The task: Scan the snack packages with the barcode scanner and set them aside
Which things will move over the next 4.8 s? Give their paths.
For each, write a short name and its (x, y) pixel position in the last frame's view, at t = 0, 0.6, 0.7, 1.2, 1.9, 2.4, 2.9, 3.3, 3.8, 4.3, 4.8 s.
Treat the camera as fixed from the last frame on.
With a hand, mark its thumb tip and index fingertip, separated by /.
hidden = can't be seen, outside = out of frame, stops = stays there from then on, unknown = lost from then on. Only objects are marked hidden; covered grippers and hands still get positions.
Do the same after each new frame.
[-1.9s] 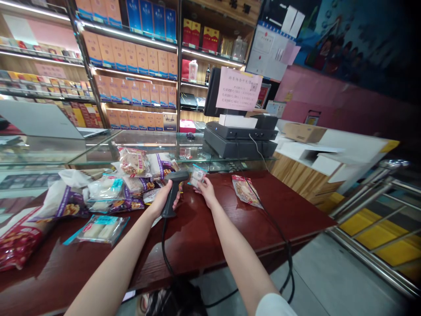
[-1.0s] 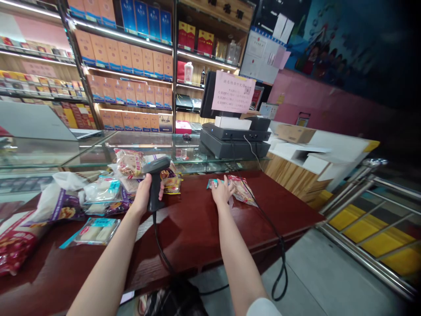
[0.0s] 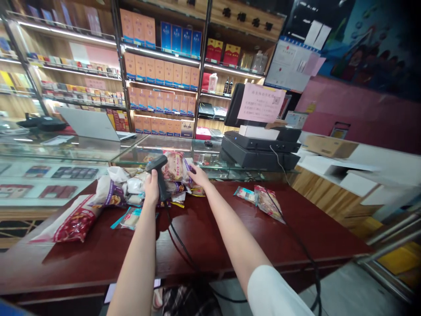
black barcode scanner: (159, 174) (178, 178) (180, 179) (199, 191) (200, 192) (193, 187) (190, 185) (186, 183) (187, 184) (192, 186) (201, 193)
clear and red snack bag: (174, 165) (209, 192) (212, 197) (218, 211) (218, 211) (218, 211) (218, 211) (218, 211) (230, 205) (235, 194) (233, 185)
white and purple snack bag: (189, 169) (215, 177) (224, 176) (234, 178) (227, 181) (251, 189) (264, 196) stops
left hand: (154, 169)/(164, 177) (177, 173)/(183, 182) (176, 174)/(185, 182) (197, 183)/(206, 195) (199, 183)/(205, 196) (191, 179)/(198, 189) (187, 177)/(196, 185) (183, 175)/(193, 182) (183, 175)/(193, 183) (189, 177)/(198, 185) (199, 184)/(209, 191)
right hand: (189, 172)/(191, 163) (219, 194)/(224, 183) (223, 193)/(227, 183) (232, 190)/(235, 180) (227, 192)/(227, 181) (245, 192)/(247, 181) (234, 191)/(235, 185) (212, 202)/(216, 194) (215, 201)/(219, 192) (228, 191)/(232, 185) (238, 183)/(233, 183)

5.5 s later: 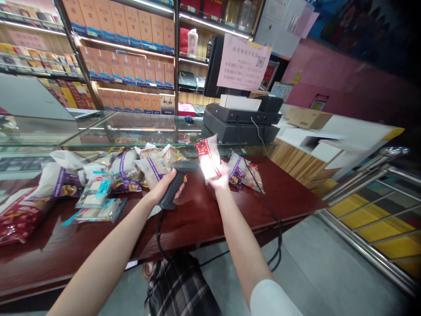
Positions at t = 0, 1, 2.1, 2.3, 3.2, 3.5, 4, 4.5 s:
black barcode scanner: (177, 180) (151, 163) (147, 164) (149, 163) (158, 166) (168, 172) (170, 173) (167, 171)
small yellow-edged snack packet: (172, 157) (172, 157) (172, 157) (173, 160) (194, 153) (192, 153) (193, 156) (199, 150)
left hand: (176, 169)/(187, 180) (141, 153)/(160, 161) (137, 154)/(154, 161) (140, 154)/(156, 162) (153, 158)/(166, 165) (165, 162)/(174, 176) (169, 163)/(176, 177) (164, 161)/(174, 173)
right hand: (221, 159)/(213, 157) (202, 174)/(200, 170) (183, 170)/(184, 163) (187, 168)/(184, 162) (201, 156)/(201, 157) (200, 157)/(198, 156) (200, 157)/(195, 154) (201, 155)/(201, 150)

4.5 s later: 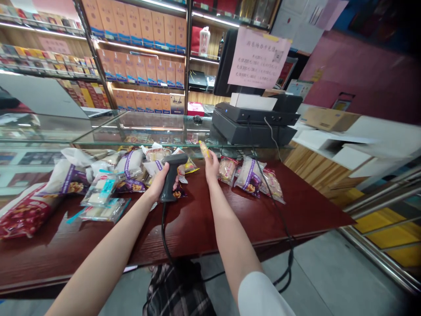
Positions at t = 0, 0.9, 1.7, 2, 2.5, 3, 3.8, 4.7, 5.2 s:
black barcode scanner: (172, 173) (152, 164) (155, 164) (165, 170) (173, 175) (173, 175) (171, 174) (168, 171) (164, 168)
small yellow-edged snack packet: (205, 152) (222, 168) stops
small yellow-edged snack packet: (189, 165) (189, 165) (206, 160) (200, 157) (196, 156) (196, 158) (223, 153) (223, 162) (223, 162)
left hand: (168, 163)/(179, 175) (142, 154)/(160, 162) (148, 155)/(164, 161) (161, 160)/(174, 167) (172, 165)/(180, 174) (172, 165)/(181, 175) (168, 163)/(178, 172) (164, 161)/(175, 169) (158, 158)/(171, 167)
right hand: (208, 158)/(208, 151) (211, 172)/(214, 166) (209, 159)/(209, 161) (210, 158)/(206, 156) (206, 157)/(202, 156) (205, 156)/(199, 155) (222, 158)/(222, 150) (195, 163)/(194, 159) (190, 173)/(189, 163)

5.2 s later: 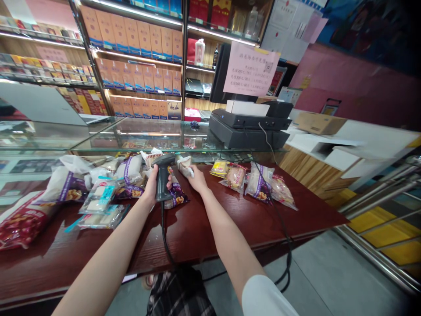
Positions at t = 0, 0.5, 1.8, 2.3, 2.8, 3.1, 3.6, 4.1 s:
white wrapped pastry packet: (185, 167) (199, 161) (195, 159) (196, 158) (198, 157) (196, 158) (217, 151) (206, 164)
left hand: (158, 163)/(170, 171) (160, 164)/(172, 171) (166, 166)/(176, 175) (166, 166)/(175, 174) (165, 166)/(175, 174) (166, 166)/(177, 174) (161, 165)/(173, 172) (160, 165)/(172, 172)
right hand: (189, 177)/(188, 168) (201, 167)/(203, 160) (199, 162)/(201, 155) (200, 164)/(203, 155) (202, 164)/(205, 155) (202, 165)/(204, 155) (219, 162)/(217, 153) (192, 175)/(192, 170)

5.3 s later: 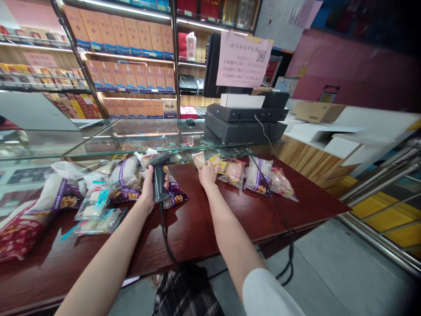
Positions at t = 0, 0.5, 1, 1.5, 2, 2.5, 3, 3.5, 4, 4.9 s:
black barcode scanner: (159, 173) (146, 169) (149, 172) (153, 171) (165, 176) (162, 175) (159, 173) (142, 169) (147, 171) (151, 172)
white wrapped pastry packet: (199, 162) (234, 153) (232, 155) (232, 155) (232, 155) (232, 155) hidden hidden hidden hidden
white and purple snack bag: (174, 192) (174, 192) (174, 192) (192, 158) (189, 163) (195, 157) (233, 156) (232, 161) stops
white wrapped pastry packet: (146, 159) (146, 159) (146, 159) (146, 159) (146, 159) (146, 159) (146, 159) (146, 159) (162, 171) (175, 163)
left hand: (152, 164)/(165, 172) (134, 163)/(152, 169) (137, 165)/(155, 170) (144, 163)/(159, 171) (162, 168)/(172, 175) (157, 167)/(170, 173) (151, 166)/(166, 172) (132, 167)/(148, 169) (138, 167)/(154, 171) (143, 167)/(158, 174)
right hand: (203, 169)/(200, 166) (227, 161)/(229, 152) (177, 179)/(174, 176) (196, 168)/(199, 157) (193, 170)/(194, 162) (199, 165)/(204, 154) (231, 162)/(241, 158) (215, 160)/(216, 151) (173, 181)/(170, 173) (184, 176)/(187, 168)

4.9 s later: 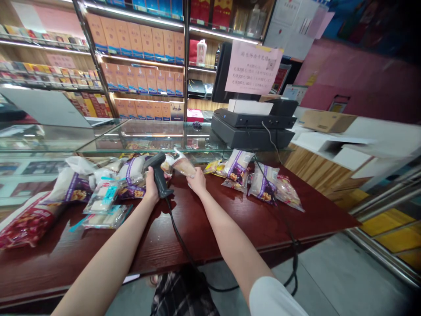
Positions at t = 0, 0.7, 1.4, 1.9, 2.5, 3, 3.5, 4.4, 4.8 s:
black barcode scanner: (158, 172) (159, 173) (163, 175) (169, 178) (170, 180) (168, 176) (167, 176) (157, 172) (158, 172)
white wrapped pastry packet: (184, 164) (191, 159) (192, 162) (196, 160) (197, 160) (197, 159) (197, 160) (202, 170) (203, 171)
left hand: (150, 166)/(164, 174) (151, 166)/(164, 173) (157, 168)/(169, 176) (165, 171)/(177, 179) (168, 171)/(179, 181) (163, 168)/(175, 178) (162, 167)/(174, 177) (149, 165)/(163, 171) (148, 164)/(162, 170)
right hand: (189, 177)/(192, 170) (196, 169)/(192, 167) (197, 167)/(192, 163) (201, 166)/(195, 162) (201, 166)/(196, 161) (201, 165)/(196, 161) (201, 166)/(196, 162) (192, 179)/(189, 169) (186, 179)/(180, 167)

